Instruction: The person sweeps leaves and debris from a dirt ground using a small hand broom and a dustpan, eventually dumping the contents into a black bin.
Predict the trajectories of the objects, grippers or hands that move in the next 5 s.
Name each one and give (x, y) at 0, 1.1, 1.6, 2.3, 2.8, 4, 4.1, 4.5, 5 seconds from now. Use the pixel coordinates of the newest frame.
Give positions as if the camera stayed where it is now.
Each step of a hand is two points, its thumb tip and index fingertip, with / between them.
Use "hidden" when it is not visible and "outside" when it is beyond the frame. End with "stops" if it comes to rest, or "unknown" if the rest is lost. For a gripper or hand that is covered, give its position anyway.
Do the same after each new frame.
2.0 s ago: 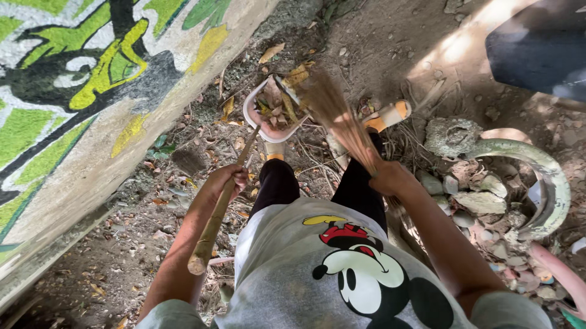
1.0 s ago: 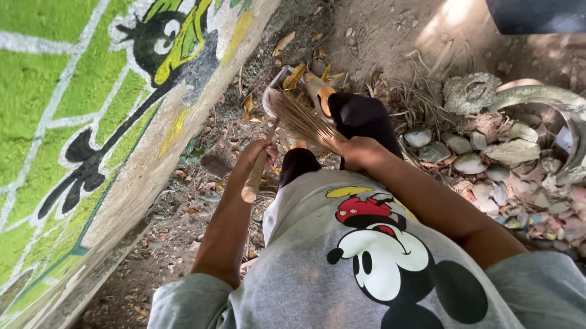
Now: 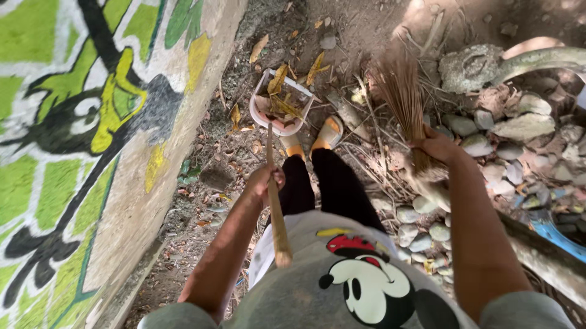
stick hand broom: (407, 108) (389, 113) (386, 108) (401, 113) (381, 114) (395, 111) (404, 112) (389, 135) (383, 124)
pink dustpan with long wooden handle: (279, 106) (314, 96) (316, 96) (315, 91) (314, 94) (307, 86) stops
left hand: (274, 164)/(276, 166) (312, 167)/(309, 169) (320, 152)/(320, 155) (316, 139)/(316, 142) (314, 142)/(313, 145) (308, 140)/(309, 141) stops
right hand: (409, 141)/(416, 121) (382, 136)/(381, 132) (390, 135)/(393, 131) (397, 135)/(404, 130) (385, 144)/(398, 134) (407, 158)/(418, 132) (403, 147)/(413, 131) (390, 170)/(405, 150) (380, 154)/(391, 140)

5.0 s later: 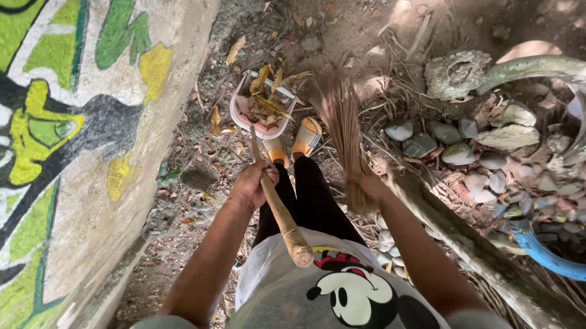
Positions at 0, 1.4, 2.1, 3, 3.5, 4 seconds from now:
stick hand broom: (348, 142) (302, 104) (327, 149) (299, 140) (293, 143) (283, 134)
pink dustpan with long wooden handle: (262, 109) (243, 108) (241, 117) (229, 121) (227, 129) (224, 134)
left hand: (266, 162)/(268, 165) (243, 163)/(245, 165) (219, 190)/(223, 191) (216, 203)/(220, 203) (219, 193)/(226, 192) (204, 187)/(217, 182)
right hand: (342, 174)/(358, 157) (331, 157)/(332, 121) (352, 200)/(357, 169) (314, 184)/(328, 154) (314, 187)/(324, 153) (332, 164)/(312, 130)

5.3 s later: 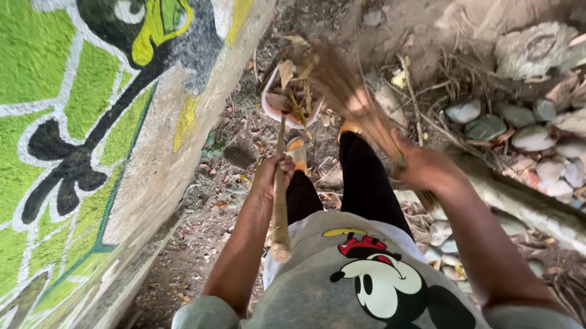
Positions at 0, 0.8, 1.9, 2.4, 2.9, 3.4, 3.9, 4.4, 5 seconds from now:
stick hand broom: (363, 114) (384, 95) (351, 101) (375, 115) (352, 129) (348, 133) (339, 129) (329, 133) (331, 134)
pink dustpan with long wooden handle: (289, 99) (295, 109) (288, 118) (283, 127) (277, 133) (276, 133) stops
left hand: (281, 156)/(285, 158) (280, 178)/(282, 181) (265, 181)/(270, 182) (261, 193)/(263, 195) (256, 198)/(257, 201) (269, 185)/(270, 185) (270, 180)/(272, 181) stops
right hand: (391, 177)/(394, 131) (370, 135)/(388, 118) (349, 147)/(365, 118) (365, 157)/(382, 130) (345, 170)/(366, 150) (341, 169)/(360, 147) (336, 153)/(348, 144) (332, 167)/(347, 154) (332, 168)/(350, 145)

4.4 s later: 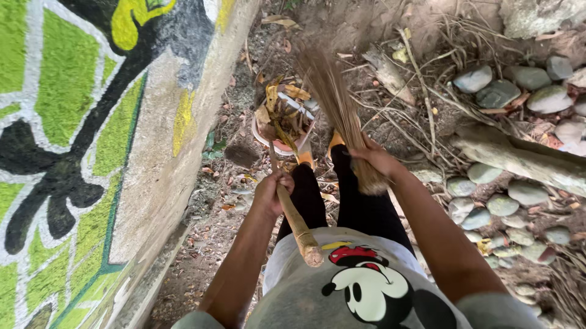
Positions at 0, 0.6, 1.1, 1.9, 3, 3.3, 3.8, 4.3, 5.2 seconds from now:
stick hand broom: (342, 114) (344, 114) (331, 128) (344, 114) (481, 63) outside outside outside outside
pink dustpan with long wooden handle: (283, 126) (281, 126) (278, 129) (285, 129) outside outside hidden hidden hidden
left hand: (282, 172)/(283, 173) (280, 174)/(281, 176) (275, 186)/(280, 186) (278, 177)/(281, 180) (377, 143)/(374, 144) (573, 2)/(558, 8) unknown
right hand: (350, 151)/(363, 136) (351, 151)/(365, 125) (349, 170)/(356, 136) (345, 157)/(353, 141) (474, 157)/(494, 116) outside outside outside outside

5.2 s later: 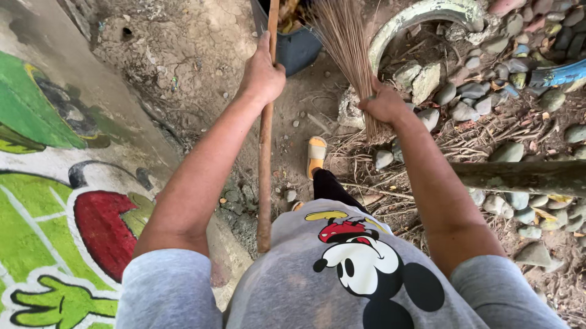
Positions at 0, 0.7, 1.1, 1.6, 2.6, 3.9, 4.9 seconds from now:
stick hand broom: (353, 59) (348, 72) (353, 63) (385, 56) (413, 120) (511, 39) (554, 2)
pink dustpan with long wooden handle: (269, 46) (257, 65) (269, 8) outside outside outside outside
left hand: (279, 65)/(260, 29) (255, 115)/(244, 76) (253, 81)/(245, 40) (266, 48)/(265, 10) outside outside outside
right hand: (358, 107)/(375, 77) (355, 137)/(371, 103) (372, 136)/(387, 107) (392, 135)/(413, 117) (372, 134)/(389, 147) (492, 37)/(493, 60) outside

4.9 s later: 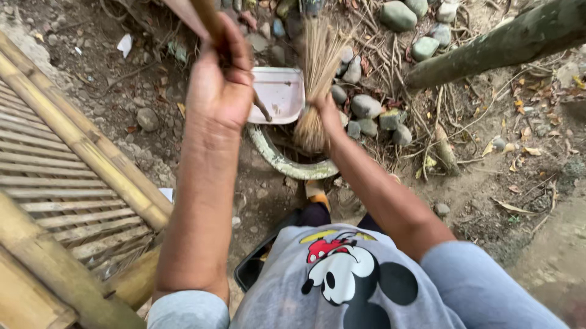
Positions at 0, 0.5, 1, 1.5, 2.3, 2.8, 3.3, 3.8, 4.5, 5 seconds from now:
stick hand broom: (319, 82) (390, 59) (405, 81) (407, 115) (393, 158) (403, 147) (445, 167) (449, 168) (415, 171) (391, 170)
pink dustpan with long wooden handle: (275, 96) (315, 77) (338, 57) (328, 63) (348, 85) (313, 66) (339, 68) (338, 62) (331, 66) (346, 76)
left hand: (209, 26)/(225, 18) (266, 28)/(276, 29) (239, 64)/(264, 75) (276, 25)/(288, 29) (336, 34)/(342, 37) (345, 44)/(352, 48) (382, 57)/(386, 68) (382, 42)/(388, 47) (377, 51)/(384, 60) (328, 39)/(338, 43)
right hand: (310, 107)/(302, 108) (379, 84)/(386, 66) (408, 113)/(414, 94) (426, 134)/(413, 130) (413, 185)/(405, 168) (419, 161)/(407, 162) (446, 181)/(443, 177) (439, 204)/(445, 186) (432, 195)/(412, 189) (426, 208)/(412, 200)

